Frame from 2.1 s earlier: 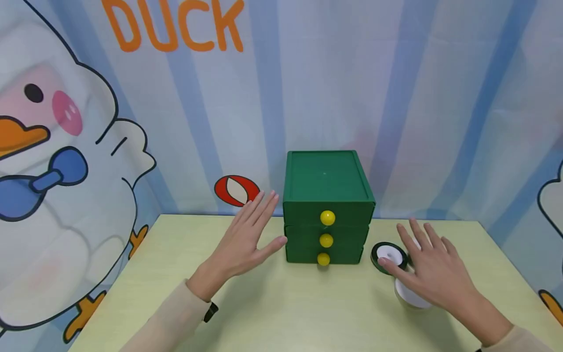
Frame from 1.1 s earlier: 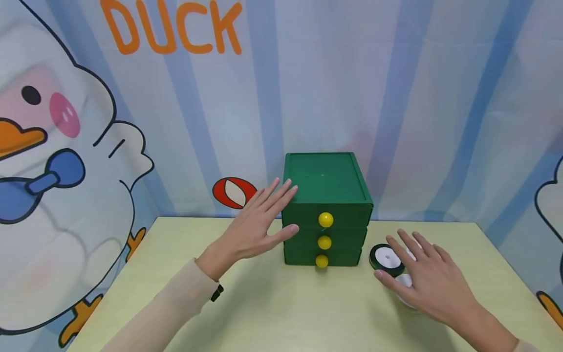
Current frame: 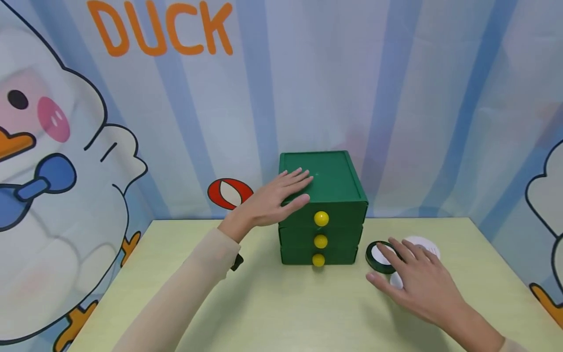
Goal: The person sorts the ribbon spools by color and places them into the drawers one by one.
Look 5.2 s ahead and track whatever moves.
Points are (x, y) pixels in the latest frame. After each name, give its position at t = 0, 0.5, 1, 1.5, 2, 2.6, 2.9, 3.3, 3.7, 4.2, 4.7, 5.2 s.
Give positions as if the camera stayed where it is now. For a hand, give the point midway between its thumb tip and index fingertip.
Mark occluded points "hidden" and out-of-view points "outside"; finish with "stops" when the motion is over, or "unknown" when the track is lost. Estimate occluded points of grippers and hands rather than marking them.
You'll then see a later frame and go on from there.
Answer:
green drawer with yellow knob: (322, 215) (322, 215) (322, 215) (322, 215) (322, 215) (322, 215) (322, 215) (322, 215) (322, 215) (322, 219) (323, 227) (325, 238)
right hand: (366, 254) (364, 260) (350, 257) (340, 243) (339, 230) (323, 227) (316, 220) (311, 214) (311, 216) (312, 220) (312, 229) (315, 238)

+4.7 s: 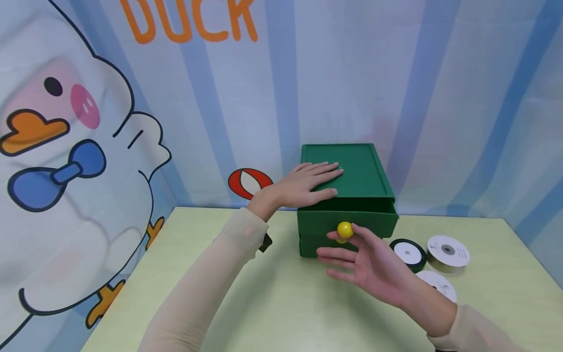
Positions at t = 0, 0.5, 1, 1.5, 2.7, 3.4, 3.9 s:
green drawer with yellow knob: (346, 224) (348, 235) (351, 244) (354, 253) (356, 271) stops
right hand: (334, 225) (336, 235) (340, 245) (340, 256) (342, 275) (356, 278) (390, 276)

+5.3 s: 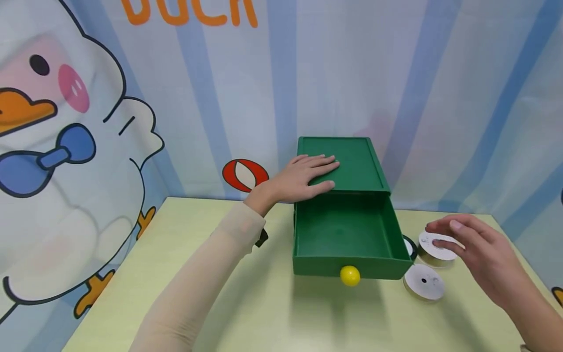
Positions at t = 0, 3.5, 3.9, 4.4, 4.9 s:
dark green ribbon spool: (407, 247) (404, 232) (414, 223) (427, 210) (422, 198)
right hand: (428, 223) (375, 227) (391, 222) (401, 211) (395, 199)

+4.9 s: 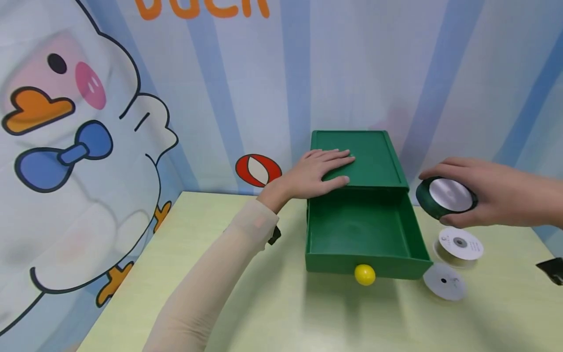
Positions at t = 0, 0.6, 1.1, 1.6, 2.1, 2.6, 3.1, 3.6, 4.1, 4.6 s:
dark green ribbon spool: (447, 198) (412, 206) (390, 216) (368, 228) (356, 234) (352, 238) (353, 241) stops
right hand: (415, 198) (383, 208) (366, 216) (347, 227) (338, 233) (338, 236) (334, 235) (334, 236) (335, 231) (355, 218)

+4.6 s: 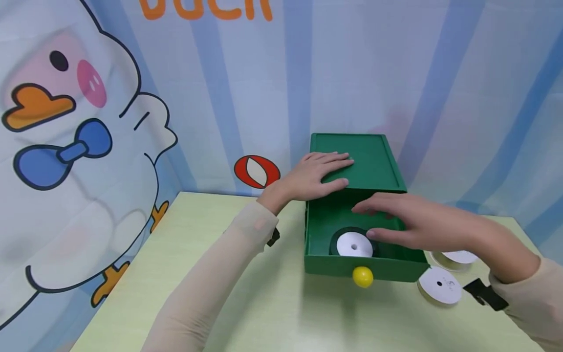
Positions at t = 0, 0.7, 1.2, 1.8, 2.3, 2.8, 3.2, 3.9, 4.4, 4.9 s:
green drawer with yellow knob: (363, 265) (363, 265) (363, 265) (363, 265) (363, 265) (363, 265) (364, 264) (363, 252) (360, 233) (358, 217)
right hand: (354, 220) (392, 222) (410, 254) (388, 276) (370, 282) (349, 278) (349, 275) (349, 262) (345, 242) (343, 224)

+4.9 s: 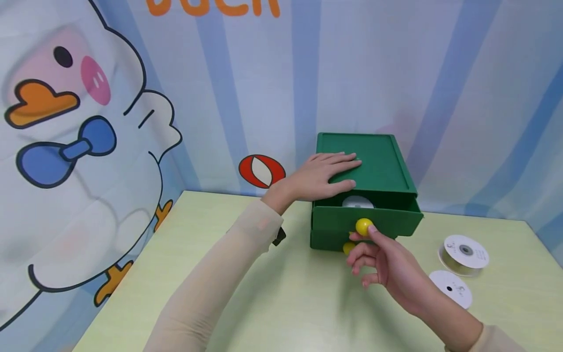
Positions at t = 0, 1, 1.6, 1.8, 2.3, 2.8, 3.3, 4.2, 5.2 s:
green drawer with yellow knob: (365, 220) (363, 202) stops
green drawer with yellow knob: hidden (356, 226) (356, 226) (356, 226) (356, 226) (356, 226) (356, 227) (357, 238) (359, 261)
right hand: (350, 227) (349, 207) (350, 210) (356, 212) (365, 220) (351, 229) (344, 228) (345, 240) (347, 265)

